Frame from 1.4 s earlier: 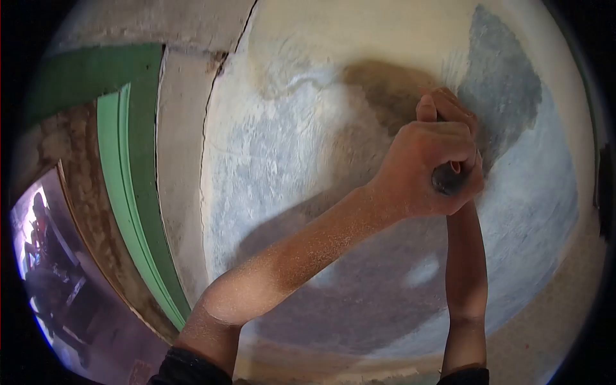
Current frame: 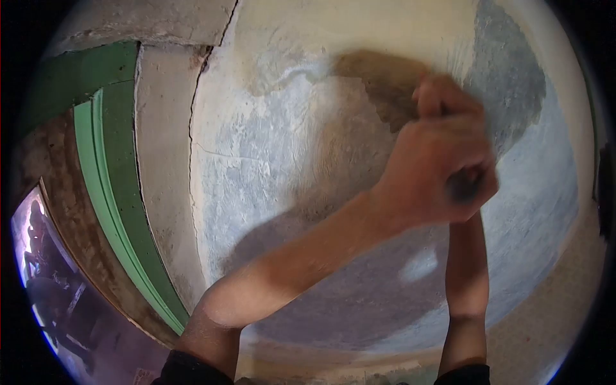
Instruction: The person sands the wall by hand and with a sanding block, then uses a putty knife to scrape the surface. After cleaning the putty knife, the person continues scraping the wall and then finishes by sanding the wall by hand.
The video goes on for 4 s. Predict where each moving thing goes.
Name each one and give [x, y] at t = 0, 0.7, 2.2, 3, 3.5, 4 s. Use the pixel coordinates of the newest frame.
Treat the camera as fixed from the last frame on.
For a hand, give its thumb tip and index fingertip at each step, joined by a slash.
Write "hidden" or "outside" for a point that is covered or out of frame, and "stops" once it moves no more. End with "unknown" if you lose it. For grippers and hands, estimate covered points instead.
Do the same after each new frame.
putty knife with black and red handle: [463, 181] [464, 114] [422, 119] [436, 161] [441, 88] [399, 87]
left hand: [485, 159]/[468, 163] [481, 120]/[470, 123] [453, 131]/[430, 128] [450, 138]/[434, 139] [449, 77]/[435, 85] [420, 75]/[403, 80]
right hand: [427, 88]/[430, 99] [444, 55]/[446, 68] [380, 72]/[387, 83] [402, 87]/[403, 95] [384, 63]/[387, 72] [347, 42]/[352, 51]

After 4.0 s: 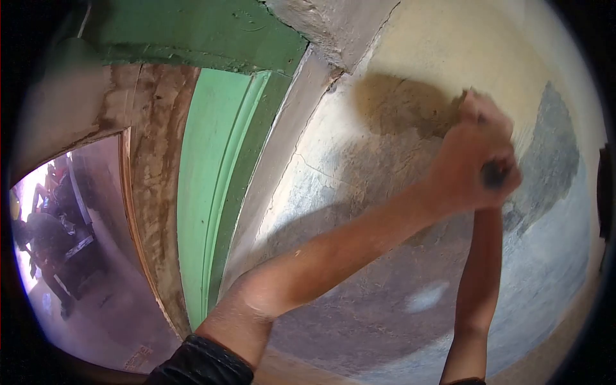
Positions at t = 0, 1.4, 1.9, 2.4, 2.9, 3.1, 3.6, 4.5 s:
putty knife with black and red handle: [493, 171] [429, 184] [443, 120] [408, 162] [403, 164] [396, 127] [382, 170] [349, 208]
left hand: [508, 168]/[501, 172] [470, 169]/[452, 185] [477, 117]/[465, 133] [456, 144]/[435, 158] [438, 141]/[419, 161] [434, 107]/[417, 125] [421, 141]/[399, 161] [389, 190]/[370, 215]
right hand: [467, 124]/[463, 128] [426, 130]/[424, 131] [435, 85]/[433, 84] [401, 107]/[405, 103] [389, 116]/[391, 114] [385, 90]/[389, 88] [365, 114]/[375, 108] [338, 155]/[342, 147]

